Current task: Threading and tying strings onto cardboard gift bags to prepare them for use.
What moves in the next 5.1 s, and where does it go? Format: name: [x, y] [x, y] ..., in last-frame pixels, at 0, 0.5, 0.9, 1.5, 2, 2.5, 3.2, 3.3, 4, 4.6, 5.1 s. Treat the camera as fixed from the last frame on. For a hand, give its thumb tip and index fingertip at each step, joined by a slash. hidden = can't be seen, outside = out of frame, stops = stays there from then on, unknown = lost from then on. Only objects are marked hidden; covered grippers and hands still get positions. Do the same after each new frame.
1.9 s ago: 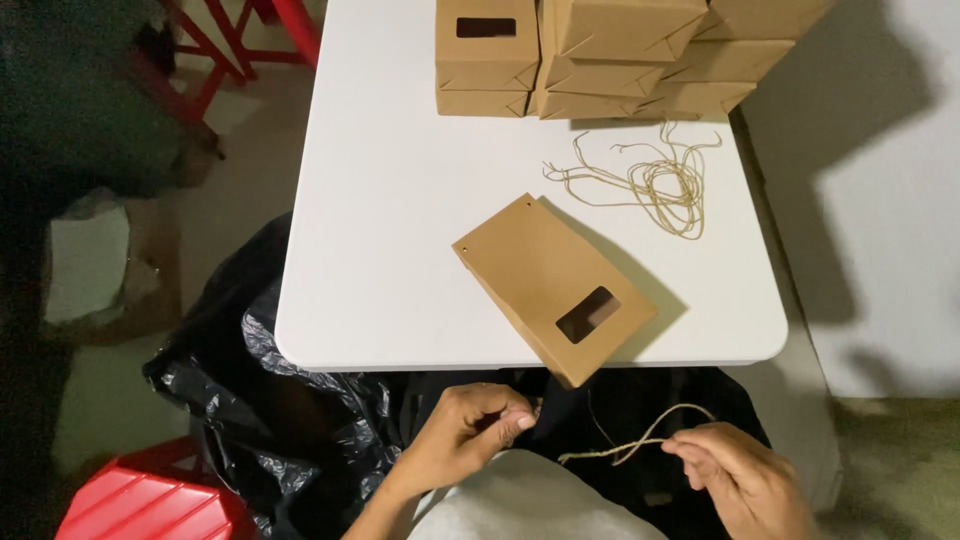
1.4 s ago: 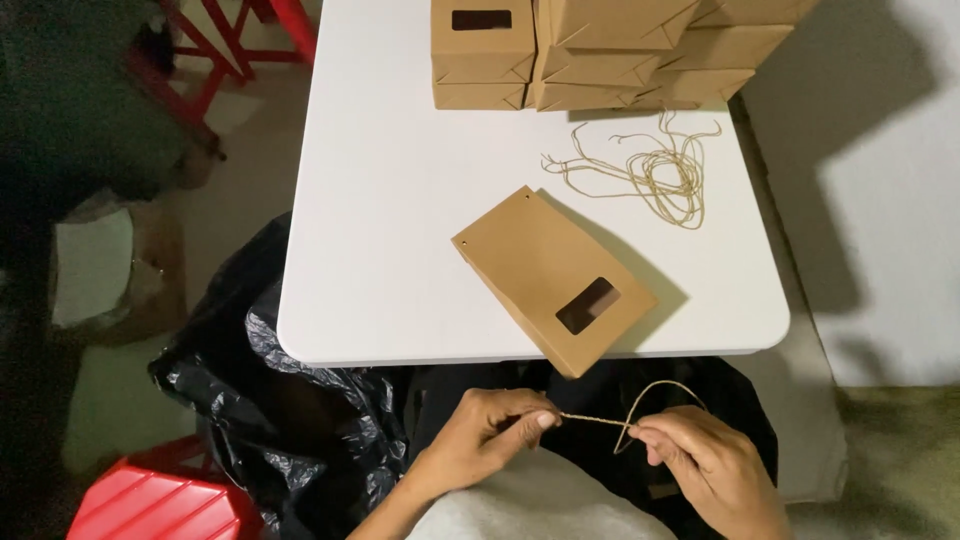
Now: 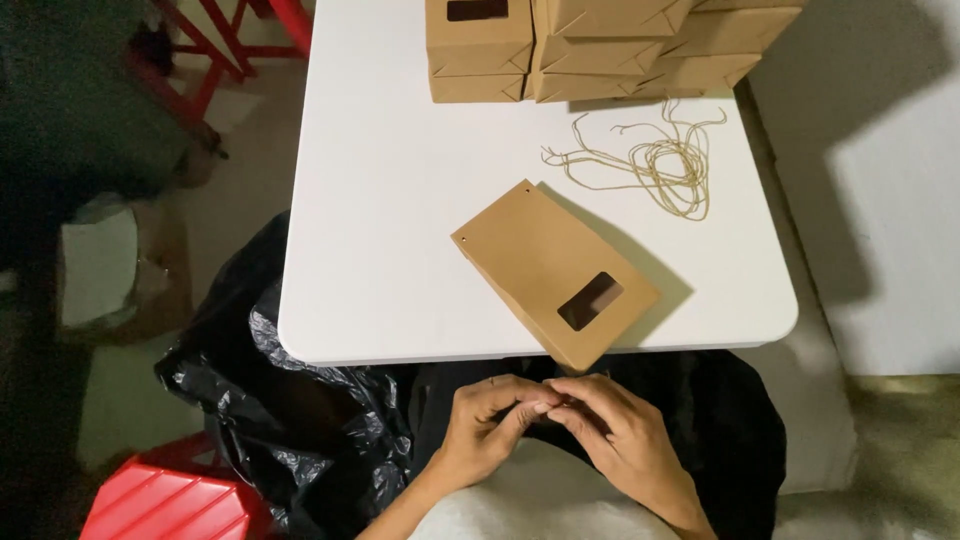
brown cardboard gift bag with window: [555, 273] [555, 273] [541, 283] [557, 362] [549, 407] [547, 406] [551, 406] [551, 406] [554, 400] [558, 397] [563, 396]
length of tan twine: [554, 405] [635, 387] [619, 389] [634, 376] [567, 323] [574, 329] [592, 331] [592, 331] [575, 321] [558, 311] [559, 315]
left hand: [543, 402]/[556, 398] [483, 333]/[472, 295] [473, 247]/[463, 254] [523, 308]/[532, 288] [539, 360]/[543, 333] [536, 357]/[540, 331] [544, 362]/[547, 333] [544, 362]/[547, 333] [547, 360]/[551, 325] [553, 358]/[556, 324] [555, 363]/[560, 332]
right hand: [555, 414]/[549, 385] [649, 338]/[651, 330] [621, 330]/[625, 330] [649, 357]/[649, 356] [576, 324]/[585, 326] [586, 327]/[589, 328] [575, 326]/[579, 327] [577, 325]/[578, 324] [576, 318]/[567, 316] [579, 316]/[575, 317] [574, 314]/[601, 284]

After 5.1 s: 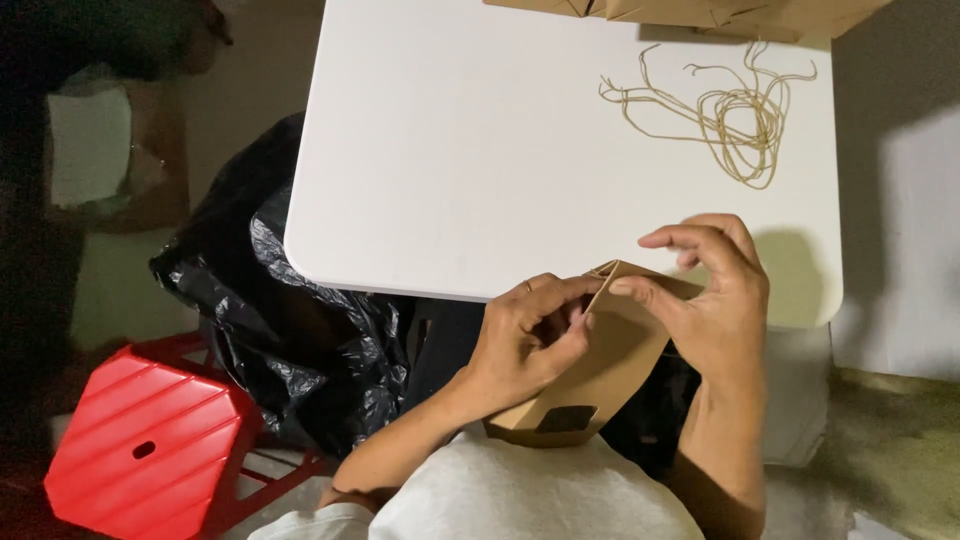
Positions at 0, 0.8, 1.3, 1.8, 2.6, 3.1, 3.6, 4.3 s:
brown cardboard gift bag with window: [591, 355] [579, 353] [578, 348] [577, 346] [521, 336] [439, 306] [484, 309] [429, 311]
length of tan twine: [603, 270] [605, 284] [606, 292] [575, 259] [545, 262] [505, 283] [517, 282] [518, 281]
left hand: [589, 321]/[602, 289] [569, 259]/[575, 263] [548, 268]/[554, 281] [554, 297]/[547, 241] [466, 238]/[471, 260] [349, 229]/[362, 252] [414, 221]/[426, 252] [341, 228]/[357, 238]
right hand: [618, 272]/[656, 242] [577, 286]/[597, 263] [596, 261]/[588, 254] [600, 261]/[595, 256] [599, 324]/[611, 268] [832, 384]/[799, 419] [591, 332]/[604, 294] [777, 365]/[752, 360]

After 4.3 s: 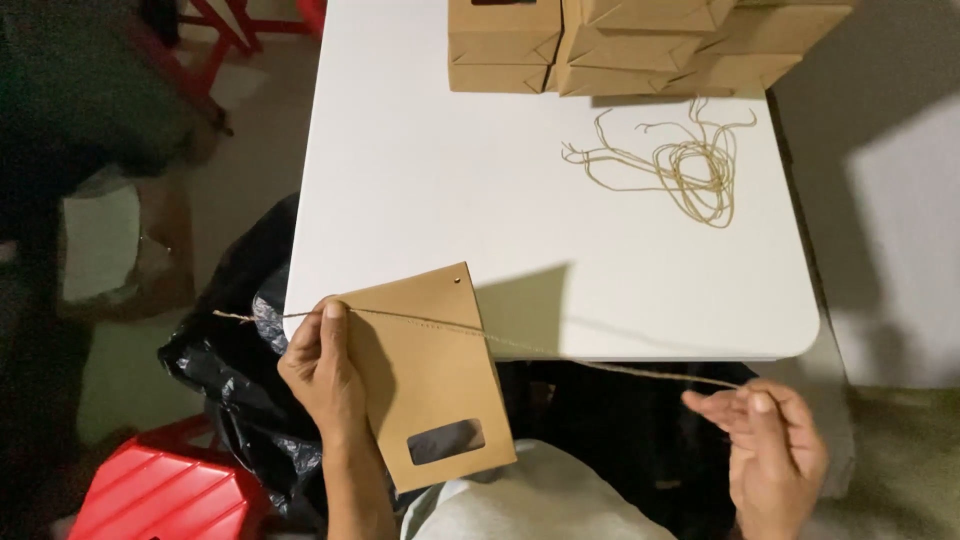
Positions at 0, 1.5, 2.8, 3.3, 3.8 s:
brown cardboard gift bag with window: [422, 376] [441, 388] [549, 393] [554, 388] [554, 430]
length of tan twine: [502, 339] [572, 359] [576, 343] [580, 364] [594, 434]
left hand: [333, 307]/[349, 314] [377, 327]/[391, 340] [491, 319]/[498, 325] [510, 348]/[517, 345] [505, 401]/[513, 392]
right hand: [763, 397]/[739, 394] [808, 384]/[812, 382] [639, 326]/[642, 333] [648, 343]/[634, 333] [636, 411]/[629, 388]

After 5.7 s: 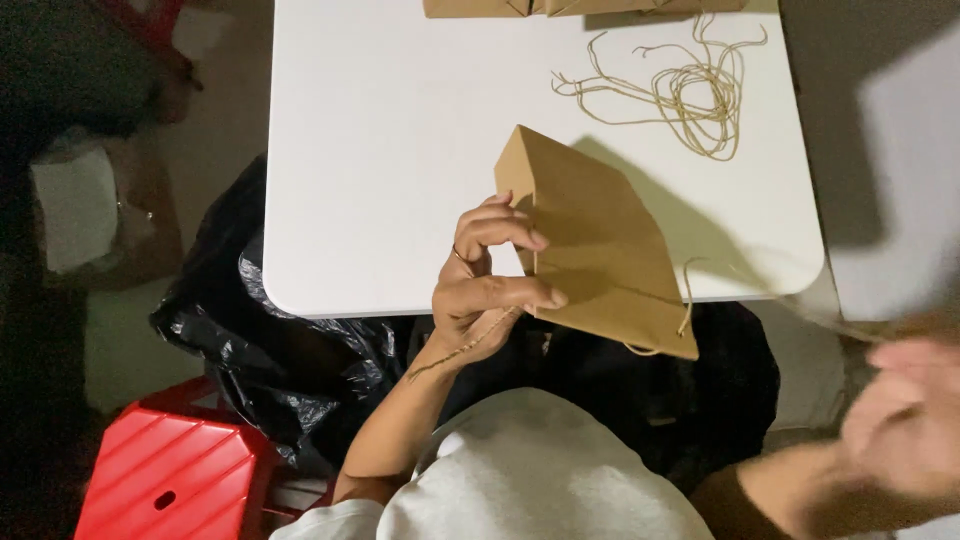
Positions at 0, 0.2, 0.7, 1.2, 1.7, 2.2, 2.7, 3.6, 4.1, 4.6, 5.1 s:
brown cardboard gift bag with window: [597, 247] [583, 214] [541, 182] [544, 180] [541, 176] stops
length of tan twine: [686, 307] [666, 241] [641, 212] [644, 211] [647, 209] [651, 212] [654, 210] [515, 310] [514, 297] [522, 287] [525, 281]
left hand: [534, 289]/[560, 302] [508, 295]/[529, 291] [493, 297]/[500, 284] [521, 297]/[533, 280] [525, 296]/[532, 281] [530, 292]/[530, 279] [534, 292]/[537, 284] [524, 300]/[522, 296] [519, 291]/[516, 292] [522, 290]/[520, 280] [533, 283]/[529, 281]
right hand: [921, 370]/[897, 367] [627, 300]/[631, 298] [568, 277]/[572, 271] [569, 289]/[568, 285] [566, 292]/[566, 290] [554, 291]/[554, 287] [555, 288]/[548, 285] [544, 296]/[541, 279] [526, 282]/[522, 277] stops

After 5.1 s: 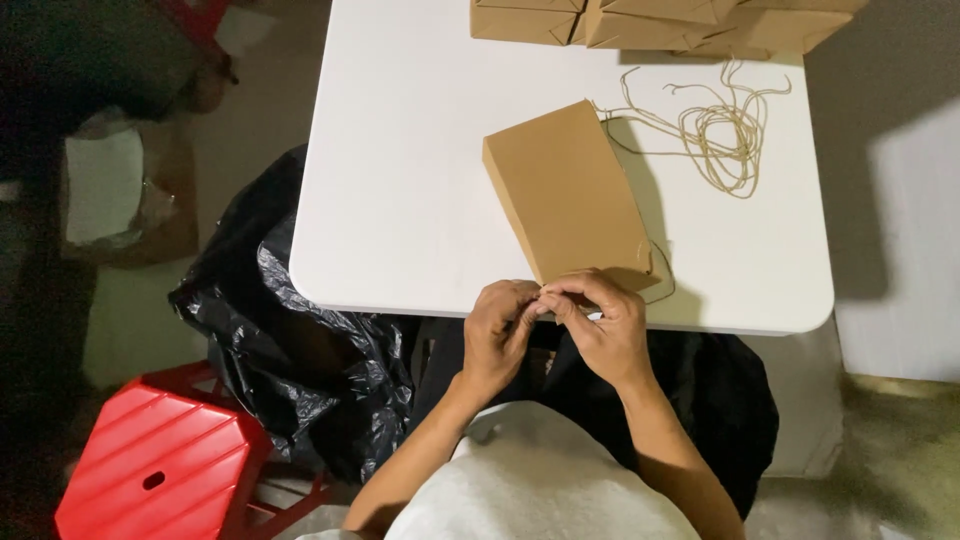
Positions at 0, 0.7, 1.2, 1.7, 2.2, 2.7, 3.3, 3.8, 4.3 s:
length of tan twine: [542, 299] [536, 294] [538, 293] [546, 289] [548, 290] [550, 295] [550, 301] [544, 293] [506, 297]
left hand: [548, 302]/[544, 299] [526, 280]/[534, 283] [546, 287]/[551, 283] [546, 283]/[550, 272] [552, 288]/[552, 278] [558, 293]/[557, 282] [566, 299]/[565, 282] [547, 287]/[546, 281] [457, 286]/[463, 291]
right hand: [542, 294]/[544, 293] [536, 288]/[542, 286] [544, 279]/[549, 280] [548, 276]/[554, 271] [547, 279]/[555, 277] [552, 284]/[556, 279] [544, 291]/[551, 278] [551, 305]/[543, 268] [542, 303]/[532, 282]

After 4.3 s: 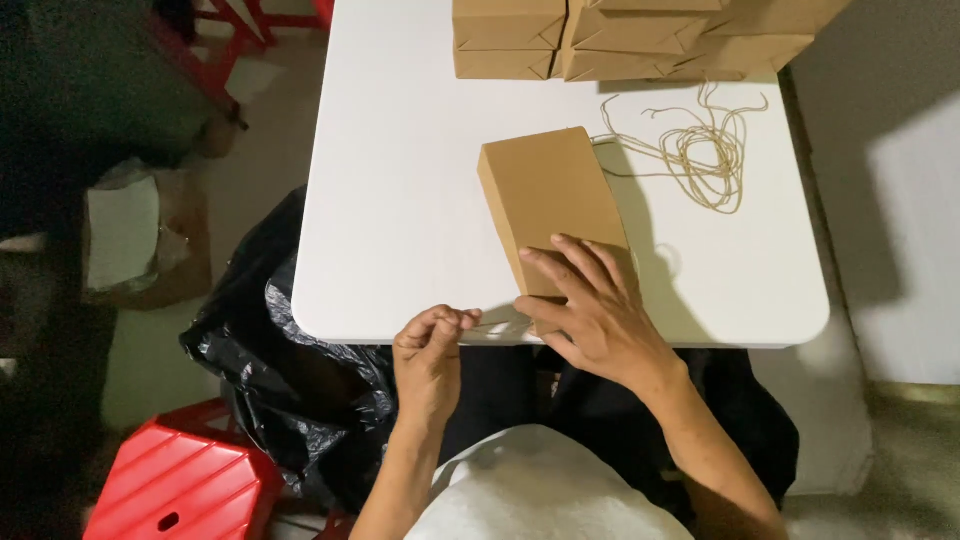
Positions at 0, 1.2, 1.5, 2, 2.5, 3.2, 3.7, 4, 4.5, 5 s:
brown cardboard gift bag with window: [559, 226] [538, 244] stops
length of tan twine: [499, 324] [447, 329] [445, 332] [549, 342] [612, 340] [470, 334] [428, 357] [408, 342] [411, 345] [502, 340]
left hand: [452, 315]/[457, 319] [341, 317]/[338, 316] [335, 322]/[331, 322] [524, 323]/[529, 317] [565, 299]/[568, 295] [426, 321]/[431, 327] [352, 326]/[353, 333] [302, 351]/[303, 350] [295, 355]/[290, 362] [499, 349]/[504, 343]
right hand: [535, 328]/[523, 308] [533, 354]/[502, 320] [538, 349]/[503, 320] [566, 346]/[565, 341] [643, 346]/[641, 343] [509, 347]/[480, 289] [526, 341]/[490, 308] [531, 344]/[492, 308] [503, 347]/[481, 298] [544, 347]/[539, 321]

